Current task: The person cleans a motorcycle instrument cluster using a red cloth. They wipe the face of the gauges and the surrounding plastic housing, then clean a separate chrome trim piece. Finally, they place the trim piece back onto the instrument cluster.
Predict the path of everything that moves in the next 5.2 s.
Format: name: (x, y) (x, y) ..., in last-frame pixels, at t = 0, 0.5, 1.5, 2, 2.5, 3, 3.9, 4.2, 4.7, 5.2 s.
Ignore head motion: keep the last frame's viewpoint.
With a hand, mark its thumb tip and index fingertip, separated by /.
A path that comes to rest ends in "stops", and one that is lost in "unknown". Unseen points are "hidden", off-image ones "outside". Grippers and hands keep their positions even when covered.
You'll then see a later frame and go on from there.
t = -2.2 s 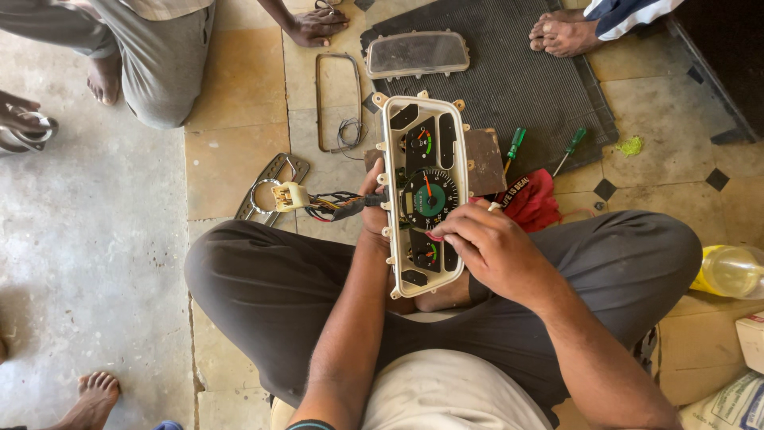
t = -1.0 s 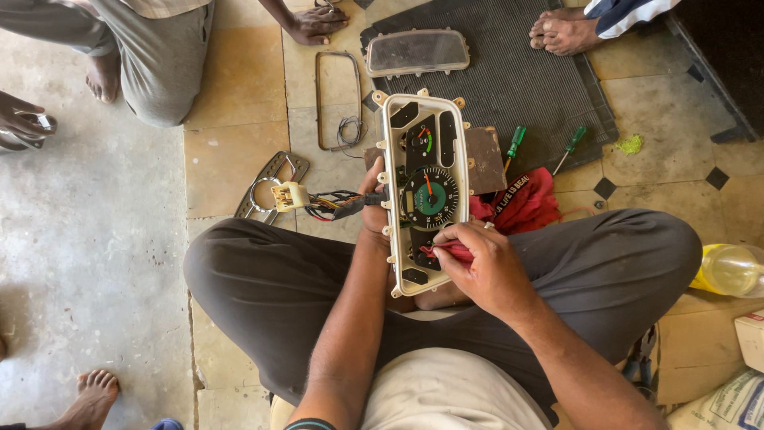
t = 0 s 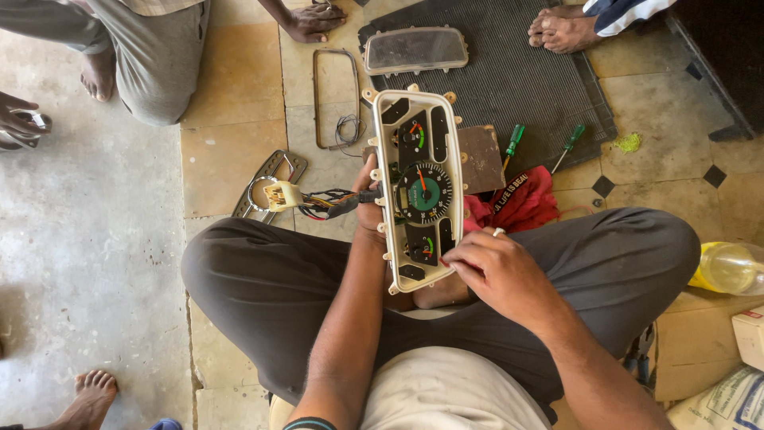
white instrument cluster with gauges: (418, 191) (409, 182) (408, 180) (410, 180) (413, 183) (418, 185) (405, 187) (406, 185) (405, 184) (397, 184)
left hand: (370, 157)/(397, 147) (359, 155)/(385, 140) (357, 159)/(388, 143) (358, 159)/(386, 140) (364, 158)/(395, 146) (372, 159)/(403, 154) (357, 163)/(373, 133) (357, 157)/(378, 139) (357, 156)/(380, 139) (373, 172)/(359, 150)
right hand: (452, 265)/(448, 257) (433, 265)/(424, 253) (412, 249)/(412, 231) (424, 265)/(422, 248) (424, 229)/(427, 218) (417, 229)/(421, 223) (428, 268)/(427, 257) (431, 273)/(431, 264) (460, 266)/(450, 251) (463, 261)/(463, 249)

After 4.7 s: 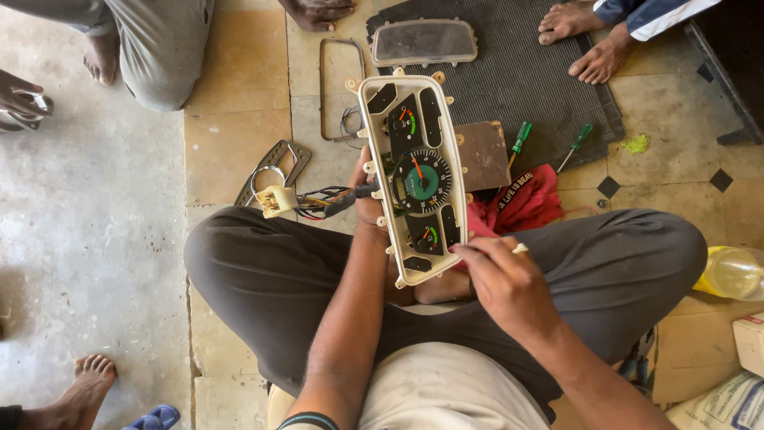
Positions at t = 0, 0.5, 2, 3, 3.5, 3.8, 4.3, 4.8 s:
white instrument cluster with gauges: (413, 180) (403, 180) (416, 184) (429, 193) (438, 201) stops
red cloth: (518, 203) (520, 207) (520, 207) (494, 215) (546, 194) (497, 219) (505, 215) (523, 183)
left hand: (366, 151)/(389, 134) (380, 167)/(367, 144) (366, 154)/(387, 135) (381, 156)/(413, 140) (392, 156)/(430, 146) (393, 159)/(429, 148) (395, 161)/(424, 150) (389, 159)/(416, 145)
right hand: (467, 265)/(457, 249) (471, 260)/(472, 248) (427, 261)/(418, 249) (473, 166)/(472, 158) (434, 155)/(430, 146) (464, 143)/(461, 136) (445, 116)/(448, 111) (530, 106)/(531, 101)

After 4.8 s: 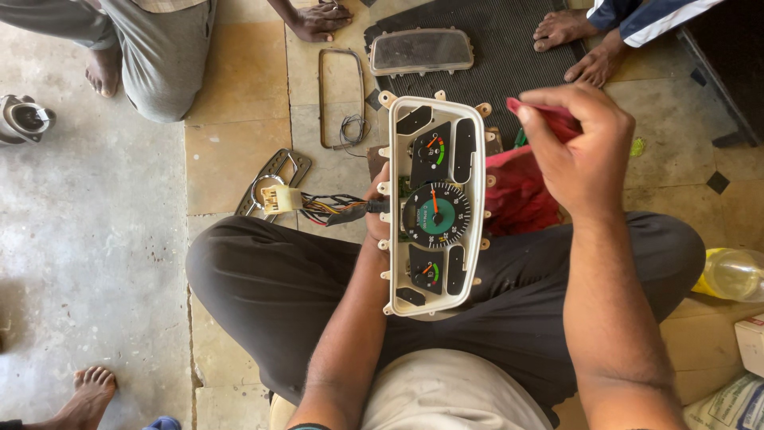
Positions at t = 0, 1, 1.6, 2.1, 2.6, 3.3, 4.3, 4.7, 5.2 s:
white instrument cluster with gauges: (434, 208) (449, 260) (412, 234) (420, 241) (421, 253) (436, 247) (404, 202) (398, 195) (402, 196)
red cloth: (522, 185) (552, 199) (524, 207) (528, 206) (530, 207) (539, 204) (518, 208) stops
left hand: (388, 163)/(414, 149) (417, 204)/(459, 187) (406, 168)/(445, 150) (410, 168)/(451, 154) (418, 178)/(462, 166) (413, 176)/(453, 161) (370, 134)/(402, 110) (359, 131)/(388, 105) (356, 129)/(383, 103)
right hand: (527, 109)/(528, 104) (566, 158)/(569, 149) (562, 159)/(564, 152) (560, 160)/(562, 154) (559, 161)/(562, 154) (559, 160)/(561, 153) (556, 162)/(558, 155) stops

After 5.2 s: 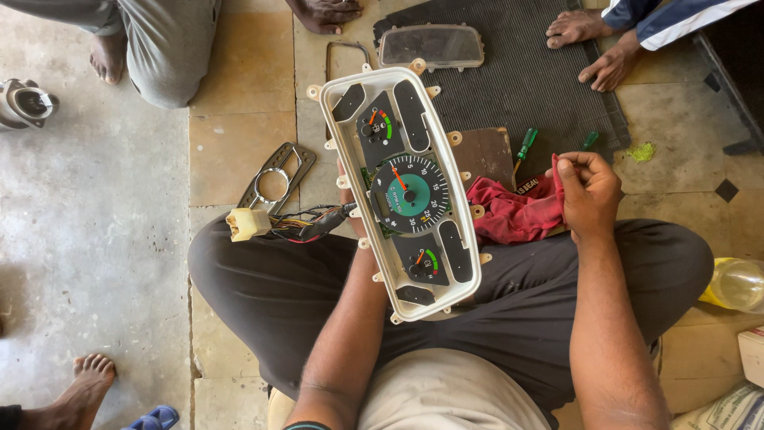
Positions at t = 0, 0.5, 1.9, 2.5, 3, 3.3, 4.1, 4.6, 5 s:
white instrument cluster with gauges: (402, 193) (406, 192) (394, 184) (395, 185) (396, 186) (397, 186) (435, 218) (446, 224) (445, 226)
red cloth: (518, 209) (522, 208) (531, 209) (524, 218) (522, 217) (521, 213) (519, 192) (522, 214) (530, 178)
left hand: (357, 124)/(386, 97) (355, 142)/(381, 116) (337, 167)/(357, 143) (336, 163)/(351, 164) (334, 163)/(351, 165) (338, 164)/(360, 150) (383, 173)/(412, 152) (397, 174)/(437, 164) (395, 179)/(427, 171)
right hand: (561, 159)/(561, 156) (562, 164)/(561, 159) (469, 257)/(468, 244) (440, 305)/(438, 293) (434, 305)/(429, 290) (432, 307)/(425, 294) (493, 119)/(497, 110) (445, 126)/(451, 113) (521, 86)/(523, 81)

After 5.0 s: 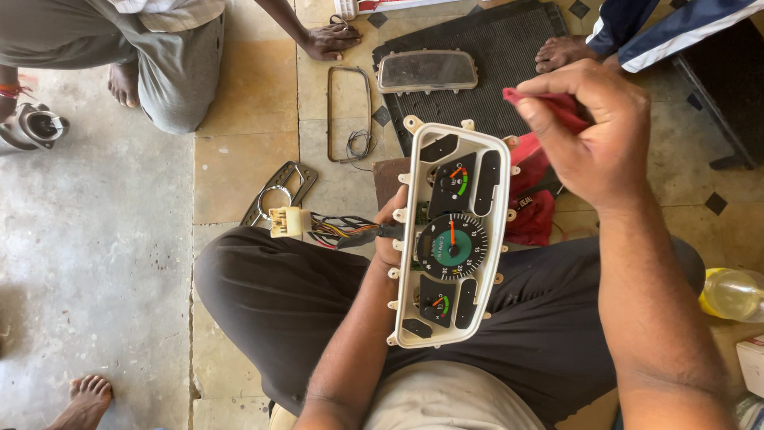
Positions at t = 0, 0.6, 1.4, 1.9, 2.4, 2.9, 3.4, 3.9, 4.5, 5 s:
white instrument cluster with gauges: (451, 236) (445, 243) (447, 241) (444, 240) (445, 238) (444, 222) (424, 191) (364, 115) (397, 139) (421, 193)
red cloth: (532, 185) (537, 198) (540, 205) (536, 202) (532, 205) (519, 206) (500, 216) (570, 210) (565, 213) (559, 216)
left hand: (402, 192)/(433, 183) (425, 185)/(460, 180) (434, 168)/(474, 164) (430, 166)/(470, 163) (431, 176)/(471, 175) (393, 188)/(420, 176) (383, 171)/(404, 166) (387, 131)/(338, 71) (402, 129)/(354, 87) (369, 170)/(387, 153)
right hand: (521, 102)/(523, 98) (551, 128)/(549, 124) (569, 165)/(568, 156) (548, 177)/(548, 166) (537, 187)/(537, 177) (531, 192)/(535, 192) (566, 185)/(516, 195) (691, 157)/(686, 169) (648, 151)/(656, 175) (611, 179)/(623, 179)

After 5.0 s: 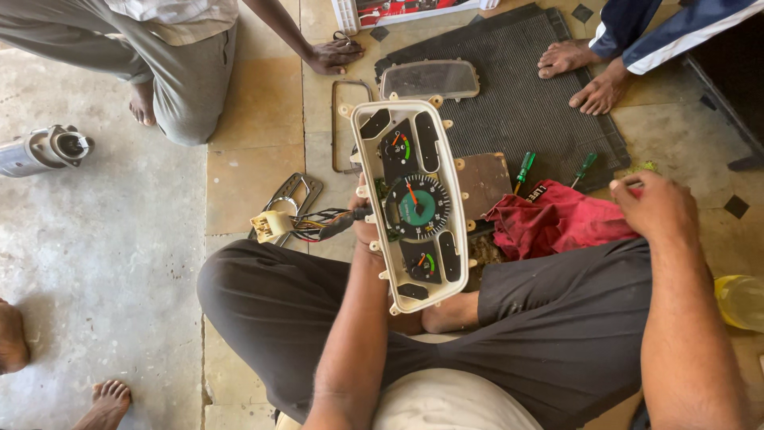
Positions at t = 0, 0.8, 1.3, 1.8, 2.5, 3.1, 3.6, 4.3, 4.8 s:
white instrument cluster with gauges: (411, 205) (409, 199) (447, 194) (431, 198) (424, 197) stops
red cloth: (559, 221) (553, 223) (553, 223) (553, 223) (553, 223) (528, 215) (537, 212) (763, 235) outside
chrome trim piece: (285, 208) (285, 208) (285, 208) (285, 208) (285, 208) (279, 212) (297, 216) (240, 148) (748, 248)
left hand: (362, 183)/(380, 165) (353, 188)/(394, 164) (332, 168)/(364, 169) (363, 180)/(380, 185) (310, 214)/(291, 210) (297, 220)/(284, 211) (307, 227)/(287, 219) (222, 145)/(236, 149) (484, 186)/(520, 217)
right hand: (609, 182)/(623, 181) (520, 222)/(472, 209) (522, 147)/(487, 160) (493, 158)/(476, 168) (512, 154)/(498, 164) (528, 184)/(535, 174) (535, 193)/(555, 178) (646, 205)/(663, 181) (680, 304)/(688, 255)

